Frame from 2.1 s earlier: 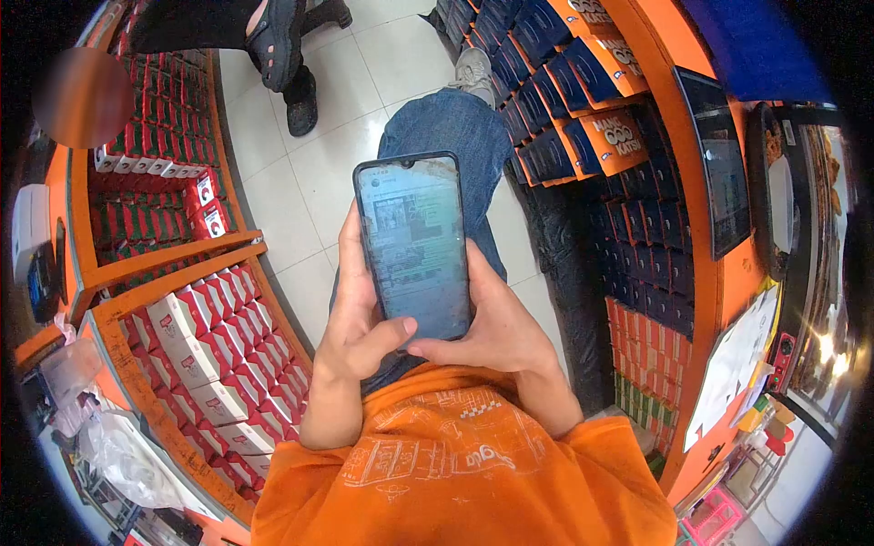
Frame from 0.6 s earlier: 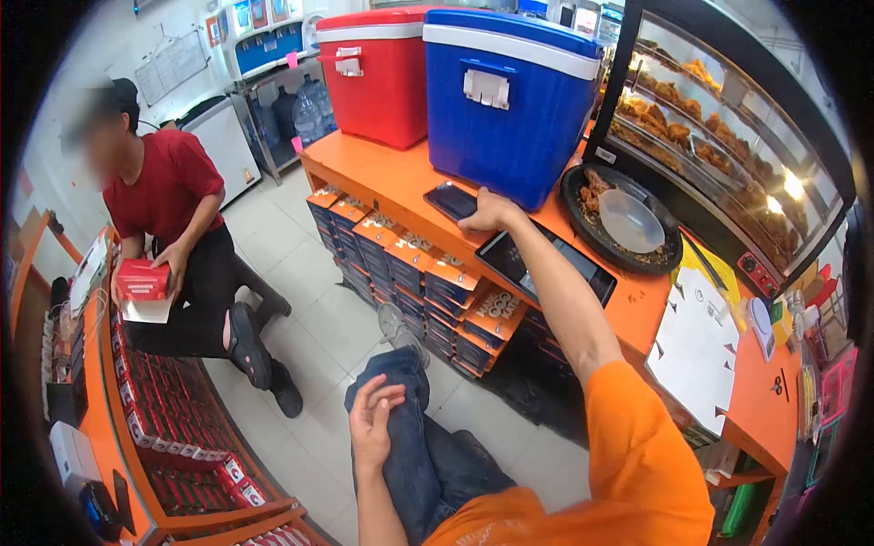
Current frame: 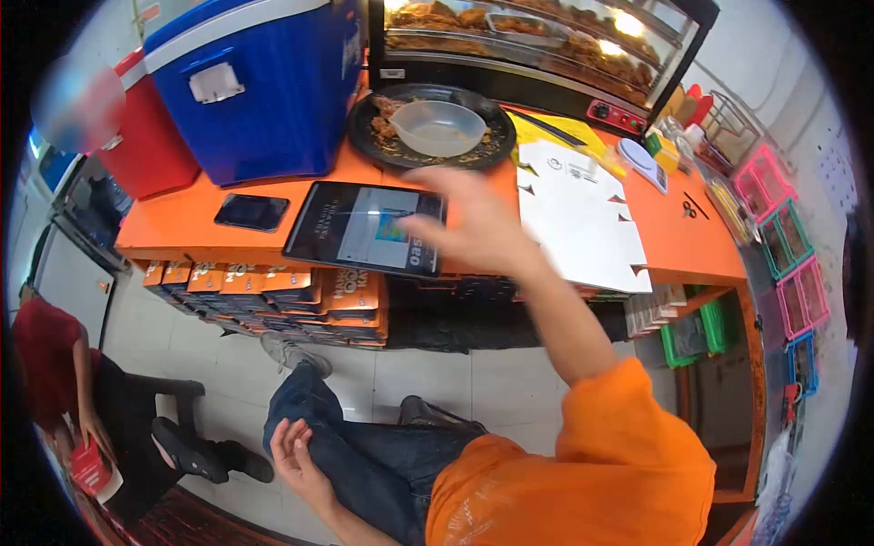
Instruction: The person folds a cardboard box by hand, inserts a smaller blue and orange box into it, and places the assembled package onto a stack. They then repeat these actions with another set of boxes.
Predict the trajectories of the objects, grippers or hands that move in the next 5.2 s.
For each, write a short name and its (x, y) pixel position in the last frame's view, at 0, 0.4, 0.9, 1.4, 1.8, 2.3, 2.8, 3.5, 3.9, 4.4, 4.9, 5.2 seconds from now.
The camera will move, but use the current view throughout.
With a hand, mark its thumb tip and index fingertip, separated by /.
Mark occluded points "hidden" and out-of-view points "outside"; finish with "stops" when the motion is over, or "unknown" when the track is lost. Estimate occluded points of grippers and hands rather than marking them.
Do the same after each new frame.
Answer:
stack of flat white box blanks: (578, 218) (575, 219) (600, 156) (337, 476) (326, 485) (327, 485) (309, 464) stops
blue and orange cardboard box: hidden hidden hidden hidden (338, 478) (337, 478) (291, 533) (259, 483) (285, 500) (292, 525) stops
left hand: (295, 435)/(285, 416) (314, 422)/(305, 405) (327, 445)/(302, 414) outside (413, 438)/(357, 433) (394, 459)/(380, 454) (313, 544)/(288, 523) outside outside outside outside outside
right hand: (410, 224)/(419, 172) (621, 245)/(637, 244) (693, 245)/(695, 219) (402, 447)/(380, 422) (421, 467)/(387, 426) (395, 440)/(391, 441) (405, 497)/(374, 467) outside/(343, 523) (323, 543)/(280, 521) outside/(303, 531) outside/(246, 507) outside

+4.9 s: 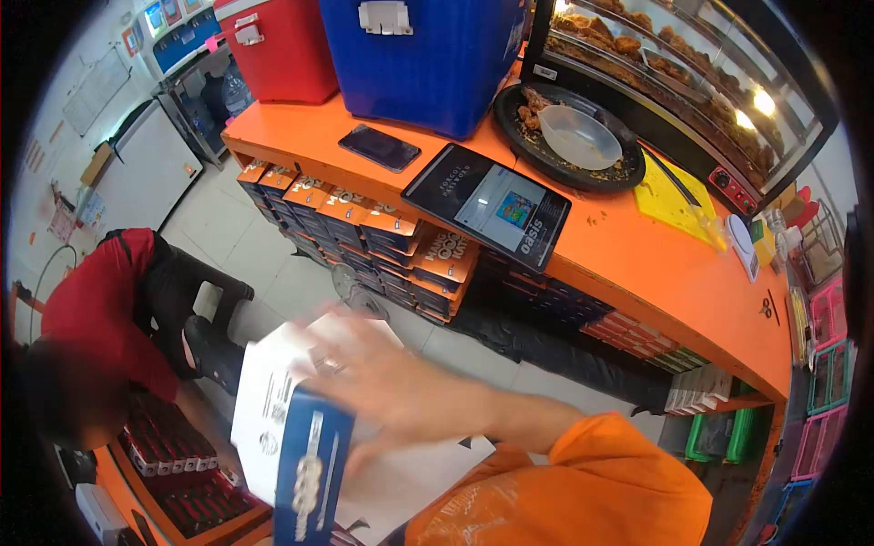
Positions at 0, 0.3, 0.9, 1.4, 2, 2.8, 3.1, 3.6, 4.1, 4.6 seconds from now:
blue and orange cardboard box: (300, 444) (298, 442) (326, 433) (267, 471) (306, 479) (358, 486) (337, 446) (330, 467) (299, 485) (291, 433)
left hand: outside/(294, 538) (334, 530)/(329, 521) (354, 526)/(349, 520) (245, 524)/(231, 497) (293, 482)/(270, 461) (324, 463)/(274, 435) (291, 533)/(214, 492) (334, 505)/(304, 427) (340, 516)/(320, 422) (306, 508)/(255, 466)
right hand: (342, 494)/(271, 411) (312, 532)/(292, 502) (354, 529)/(330, 517) outside/(303, 523) (337, 512)/(321, 485) (403, 508)/(317, 474) (382, 439)/(339, 361) (334, 446)/(308, 394) (358, 481)/(347, 460) (368, 422)/(341, 378)

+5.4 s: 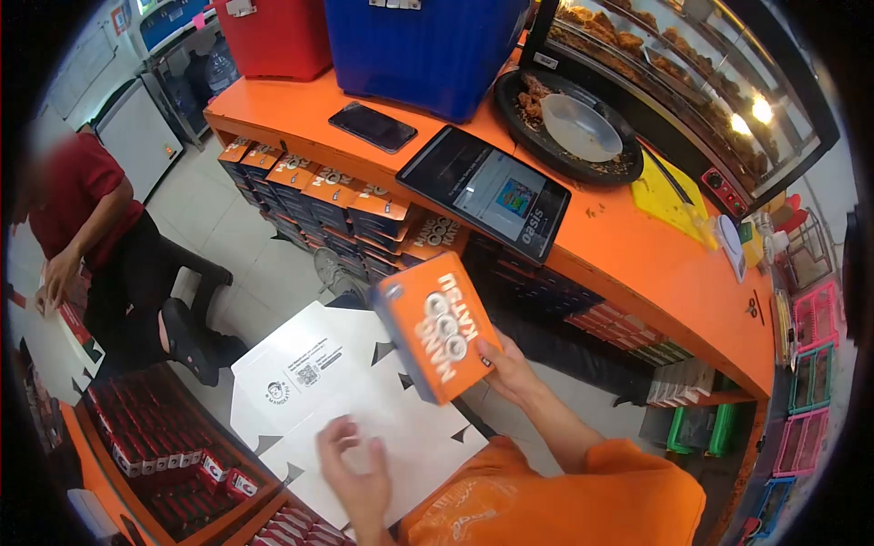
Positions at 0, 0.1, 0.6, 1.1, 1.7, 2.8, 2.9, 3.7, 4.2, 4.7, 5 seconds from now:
stack of flat white box blanks: (348, 409) (348, 409) (348, 420) (336, 418) (342, 415) (211, 503) stops
blue and orange cardboard box: (437, 328) (457, 318) (439, 243) (434, 235) stops
blue and orange cardboard box: hidden hidden hidden (353, 419) (363, 424) (283, 461) (278, 438) (311, 445) (298, 455) (303, 439) (304, 435)
left hand: (380, 440)/(336, 418) (427, 424)/(381, 402) (441, 398)/(388, 379) (443, 414)/(380, 389) (407, 442)/(401, 428) (365, 456)/(326, 441) (374, 460)/(338, 440) (341, 526)/(326, 541) outside (340, 526)/(344, 515) (340, 516)/(336, 502)
right hand: (484, 335)/(468, 320) (493, 329)/(474, 327) (461, 253)/(469, 251) (432, 401)/(421, 404) (419, 403)/(415, 406) (374, 457)/(356, 443) (370, 463)/(364, 440) (360, 504)/(341, 472) (381, 507)/(301, 439) outside/(351, 540) (350, 520)/(332, 510)

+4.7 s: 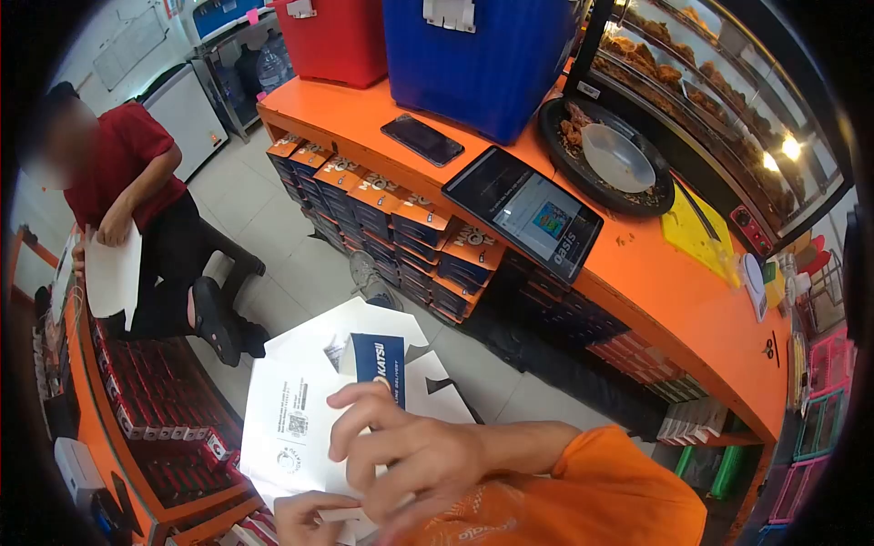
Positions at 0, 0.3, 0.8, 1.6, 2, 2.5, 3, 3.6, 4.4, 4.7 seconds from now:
blue and orange cardboard box: (328, 416) (328, 417) (338, 428) (309, 464) (258, 460) (300, 490) (329, 464) (322, 451) (378, 450) (386, 460)
left hand: (344, 509)/(350, 499) (345, 501)/(343, 487) (347, 509)/(350, 505) (357, 512)/(346, 506) (277, 496)/(245, 451) (279, 496)/(271, 459) (329, 453)/(338, 433) (377, 433)/(363, 407) (391, 509)/(329, 440) (351, 491)/(313, 414)
right hand: (382, 545)/(361, 511) (358, 500)/(343, 488) (380, 523)/(384, 494) (356, 508)/(350, 490) (371, 518)/(346, 500) (361, 527)/(337, 470) (351, 461)/(340, 438) (397, 452)/(335, 419) (345, 417)/(328, 396) (363, 477)/(334, 440)

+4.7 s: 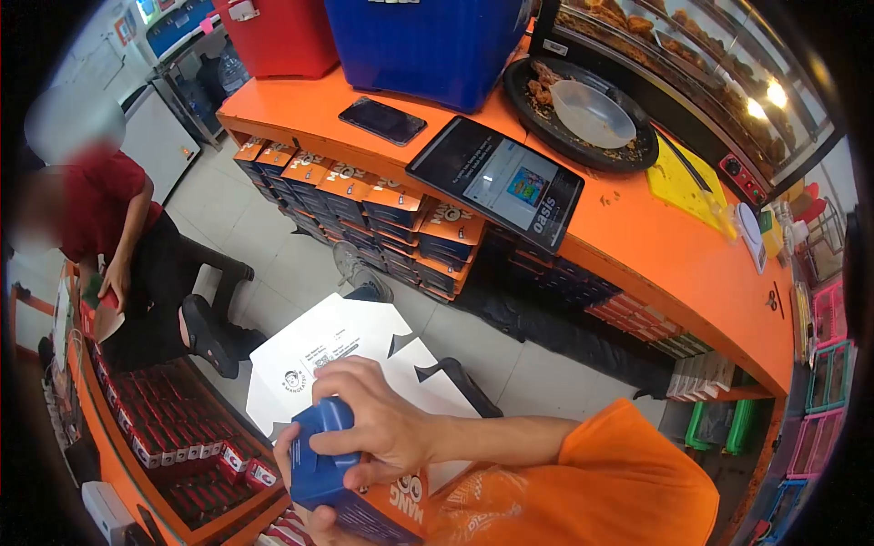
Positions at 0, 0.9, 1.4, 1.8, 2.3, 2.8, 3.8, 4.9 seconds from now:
stack of flat white box blanks: (348, 362) (348, 362) (348, 362) (348, 362) (348, 362) (345, 406) (309, 391) (309, 391)
blue and orange cardboard box: (352, 478) (305, 498) (332, 427) (332, 426) (480, 326) (459, 250) (439, 226) (439, 226)
blue and orange cardboard box: hidden hidden hidden hidden hidden hidden (285, 436) (300, 418)
left hand: (335, 503)/(295, 426) (273, 468)/(268, 432) (302, 449)/(294, 438) (308, 450)/(291, 437) (389, 405)/(355, 385) (442, 402)/(388, 369) (329, 453)/(312, 426) (288, 505)/(299, 503)
right hand: (347, 488)/(317, 450) (360, 482)/(329, 439) (366, 397)/(356, 369) (377, 400)/(371, 375) (530, 353)/(514, 333) (485, 261)/(489, 260) (430, 439)/(411, 410) (318, 451)/(280, 397)

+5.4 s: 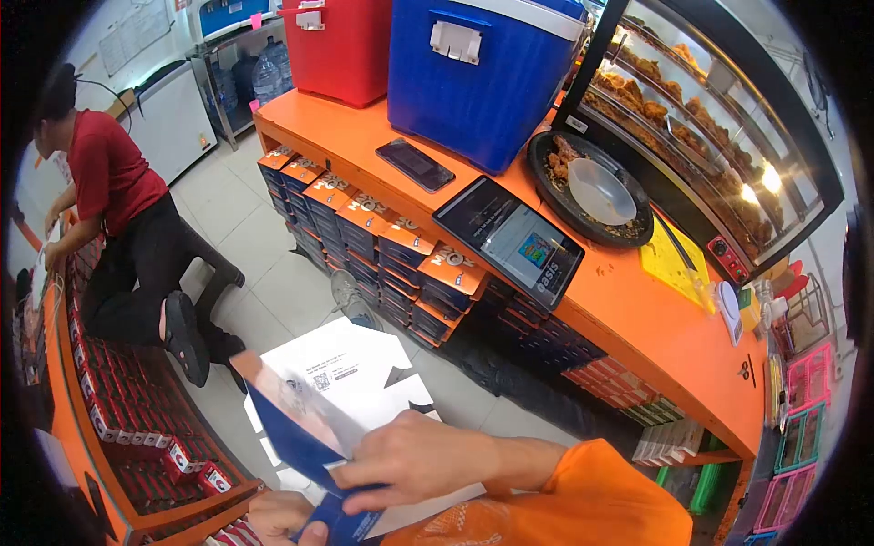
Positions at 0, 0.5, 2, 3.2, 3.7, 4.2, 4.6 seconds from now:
blue and orange cardboard box: (317, 450) (303, 433) (281, 447) (341, 475) (351, 465) (341, 493) (340, 486)
left hand: (323, 525)/(311, 530) (319, 535)/(311, 519) (270, 506)/(254, 480) (354, 476)/(321, 443) (362, 454)/(336, 427) (372, 544)/(378, 507) (344, 543)/(340, 512)
right hand: (361, 505)/(332, 466) (356, 534)/(289, 453) (358, 541)/(348, 525) (369, 474)/(351, 430) (404, 483)/(359, 419) (401, 510)/(335, 449) (381, 489)/(338, 434)

